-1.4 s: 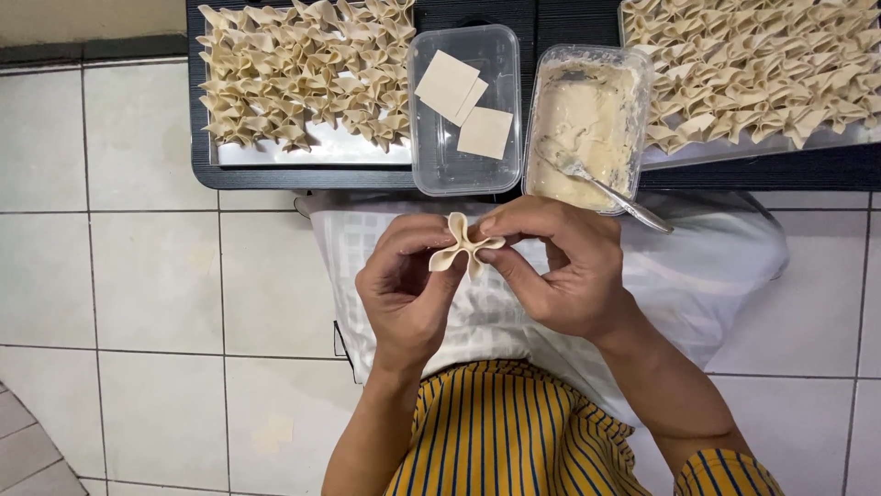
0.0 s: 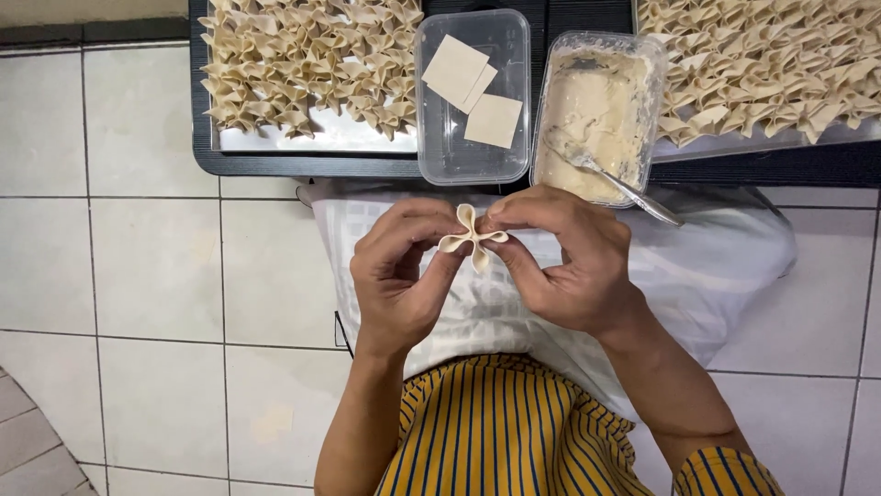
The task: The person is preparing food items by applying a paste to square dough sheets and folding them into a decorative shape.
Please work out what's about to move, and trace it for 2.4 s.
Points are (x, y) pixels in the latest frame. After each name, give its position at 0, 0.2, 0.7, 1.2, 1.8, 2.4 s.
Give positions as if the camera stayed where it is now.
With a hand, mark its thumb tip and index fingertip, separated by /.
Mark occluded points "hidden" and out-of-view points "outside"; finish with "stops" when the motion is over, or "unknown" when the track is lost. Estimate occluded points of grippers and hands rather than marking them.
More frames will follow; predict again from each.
flower-shaped folded dumpling: (474, 237) (457, 229) (406, 224) (315, 161) (308, 124) (314, 116)
left hand: (466, 235)/(466, 229) (453, 228)/(456, 225) (406, 221)/(400, 196) (307, 233)/(314, 221) (334, 245)/(337, 233) (363, 244)/(366, 233)
right hand: (484, 230)/(495, 212) (474, 225)/(473, 201) (418, 203)/(410, 205) (329, 148)/(332, 151) (322, 124)/(319, 123) (353, 172)/(346, 152)

